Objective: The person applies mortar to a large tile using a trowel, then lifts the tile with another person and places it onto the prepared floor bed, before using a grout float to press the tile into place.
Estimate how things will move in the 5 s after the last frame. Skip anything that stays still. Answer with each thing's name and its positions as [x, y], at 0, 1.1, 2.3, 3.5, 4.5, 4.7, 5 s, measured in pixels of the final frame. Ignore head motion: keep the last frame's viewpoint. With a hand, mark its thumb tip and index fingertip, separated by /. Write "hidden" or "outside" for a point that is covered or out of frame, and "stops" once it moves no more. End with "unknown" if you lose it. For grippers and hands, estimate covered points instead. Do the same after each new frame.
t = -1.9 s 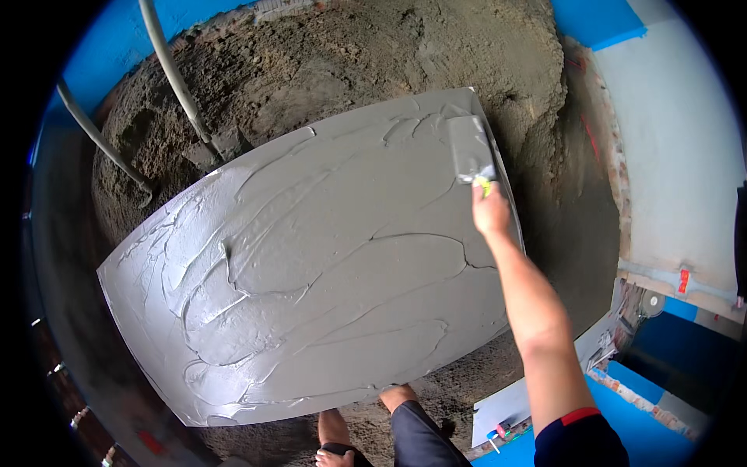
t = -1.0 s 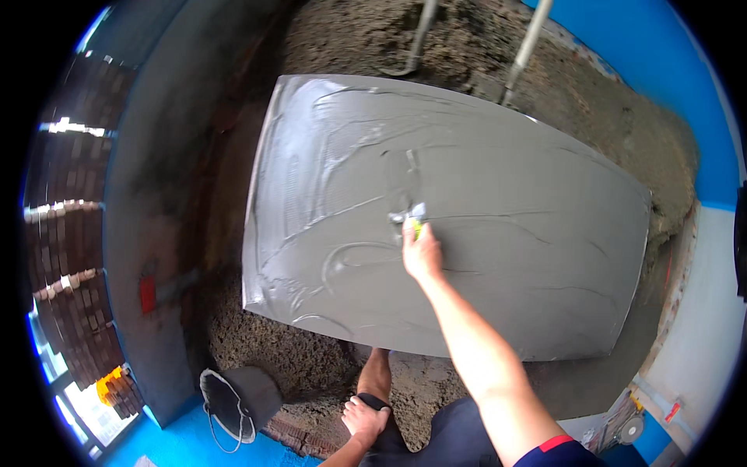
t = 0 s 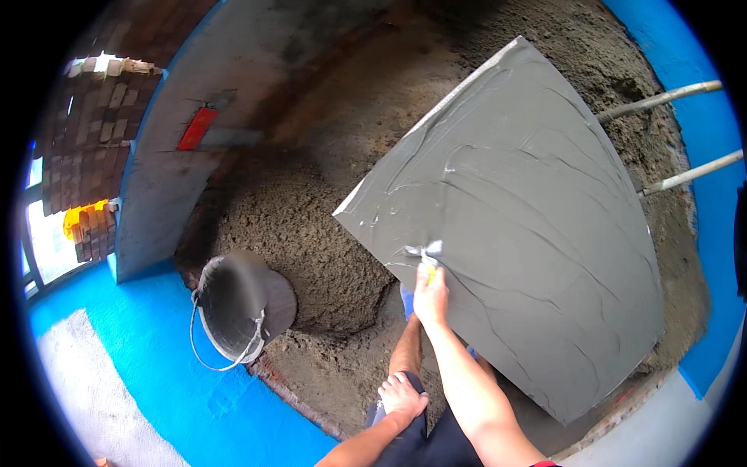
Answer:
trowel with green handle: [427, 235] [449, 252] [253, 319] stops
left hand: [424, 394]/[394, 376] [421, 388]/[393, 367] [343, 391]/[336, 389] [244, 157]/[252, 153] unknown
right hand: [422, 266]/[431, 272] [456, 281]/[454, 291] [565, 394]/[568, 397] [623, 418]/[616, 411] [636, 67]/[633, 65] [701, 164]/[704, 165] [691, 272]/[696, 275]

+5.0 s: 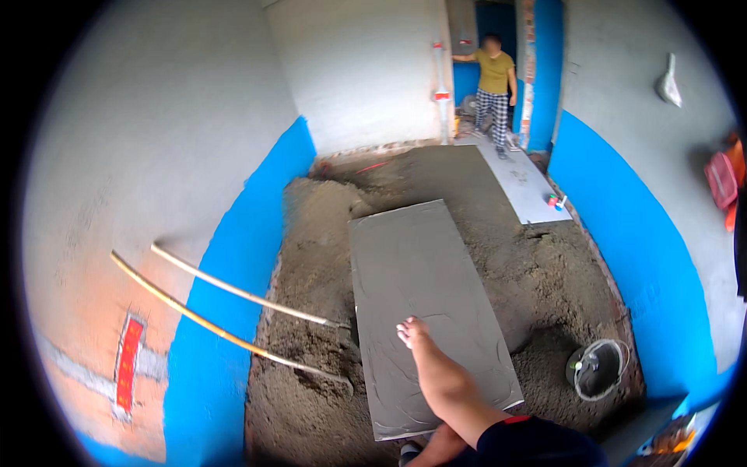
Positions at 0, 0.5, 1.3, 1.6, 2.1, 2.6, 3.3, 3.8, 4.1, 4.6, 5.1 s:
left hand: [470, 429]/[471, 417] [489, 465]/[495, 455] [517, 446]/[520, 441] [510, 449]/[514, 442] outside/[516, 453] [508, 465]/[509, 453] [514, 465]/[519, 447] [515, 462]/[519, 440] [510, 455]/[511, 435] [501, 466]/[504, 443] [446, 455]/[447, 450]
right hand: [406, 322]/[407, 321] [490, 330]/[490, 334] [484, 337]/[488, 339] [485, 335]/[487, 337] [497, 343]/[498, 342] [489, 345]/[491, 346] [492, 342]/[491, 341] [487, 341]/[489, 342] [486, 334]/[486, 333] [482, 344]/[485, 345] [515, 423]/[513, 428]

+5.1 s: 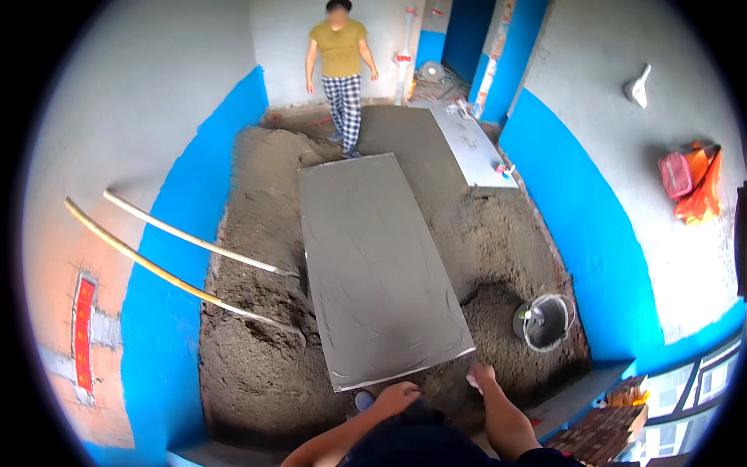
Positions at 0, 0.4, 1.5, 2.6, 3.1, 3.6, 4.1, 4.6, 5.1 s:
left hand: [412, 396]/[411, 392] [338, 430]/[336, 423] [368, 419]/[371, 422] [383, 408]/[383, 411] [384, 400]/[381, 400] [432, 382]/[428, 382] [441, 334]/[437, 338] [439, 288]/[434, 292] [468, 275]/[468, 281]
right hand: [468, 366]/[468, 371] [483, 430]/[482, 431] [480, 372]/[478, 377] [506, 377]/[504, 380] [503, 417]/[501, 418] [554, 379]/[550, 380] [523, 408]/[524, 410] [558, 305]/[559, 309] [467, 184]/[469, 186]

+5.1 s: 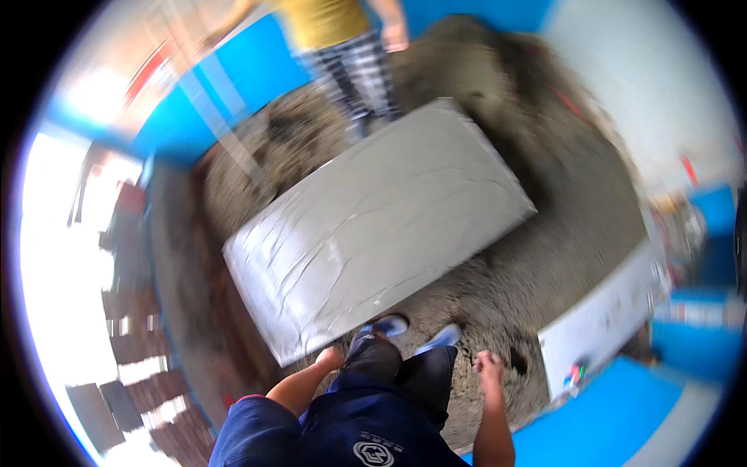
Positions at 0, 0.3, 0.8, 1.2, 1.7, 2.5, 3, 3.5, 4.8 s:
large rectangular tile with mortar-coated back: [376, 228] [376, 228] [355, 249] [355, 239] [359, 242] [361, 260] [352, 254] [348, 255] [382, 228]
left hand: [340, 362]/[337, 362] [370, 360]/[375, 360] [352, 326]/[357, 318] [353, 329]/[357, 322] [356, 334]/[362, 327] [375, 340]/[382, 333] [381, 334]/[390, 329] [383, 326]/[392, 321] [371, 339]/[381, 330]
right hand: [482, 355]/[478, 358] [508, 287]/[502, 291] [484, 250]/[473, 251] [484, 250]/[473, 253] [485, 256]/[475, 258] [474, 236]/[471, 238] [471, 211]/[468, 214] [473, 199]/[471, 205] [512, 205]/[512, 215]

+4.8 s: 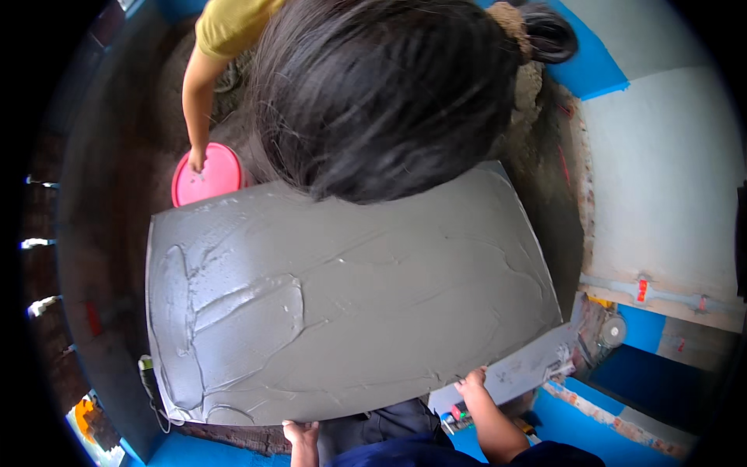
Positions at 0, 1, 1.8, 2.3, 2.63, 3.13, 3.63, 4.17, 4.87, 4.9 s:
large rectangular tile with mortar-coated back: [344, 298] [305, 289] [267, 176] [317, 110] [371, 90] [330, 85] [296, 72] [334, 97] [365, 60] [365, 58]
left hand: [282, 417]/[293, 407] [246, 427]/[268, 416] [113, 228]/[148, 238] [104, 154]/[129, 172] [95, 143]/[117, 168] [110, 141]/[100, 135] [121, 133]/[105, 96] [118, 117]/[103, 88] [139, 64]/[130, 39] [140, 63]/[130, 38]
right hand: [481, 362]/[472, 361] [544, 317]/[531, 315] [603, 155]/[575, 167] [584, 101]/[565, 122] [582, 92]/[559, 110] [585, 91]/[557, 97] [573, 64]/[549, 75] [422, 193]/[416, 203] [426, 213]/[427, 216] [417, 209]/[417, 213]

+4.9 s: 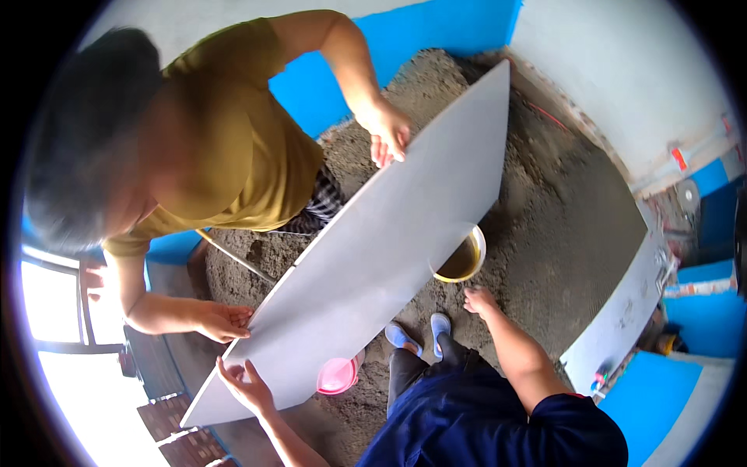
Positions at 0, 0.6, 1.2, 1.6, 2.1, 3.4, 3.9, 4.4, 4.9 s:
large rectangular tile with mortar-coated back: [368, 257] [360, 221] [370, 234] [372, 234] [394, 209] [554, 257] [612, 257] [657, 240] [658, 228]
left hand: [252, 359]/[229, 351] [352, 366]/[364, 362] [352, 355]/[364, 355] [353, 353]/[364, 352] [340, 341]/[349, 343] [448, 334]/[448, 331] unknown
right hand: [474, 290]/[476, 289] [442, 301]/[440, 307] [433, 281]/[431, 287] [432, 281]/[431, 286] [437, 269]/[433, 278] [531, 335]/[516, 341] [603, 323]/[590, 327] [648, 289]/[635, 300] [667, 274]/[661, 280]

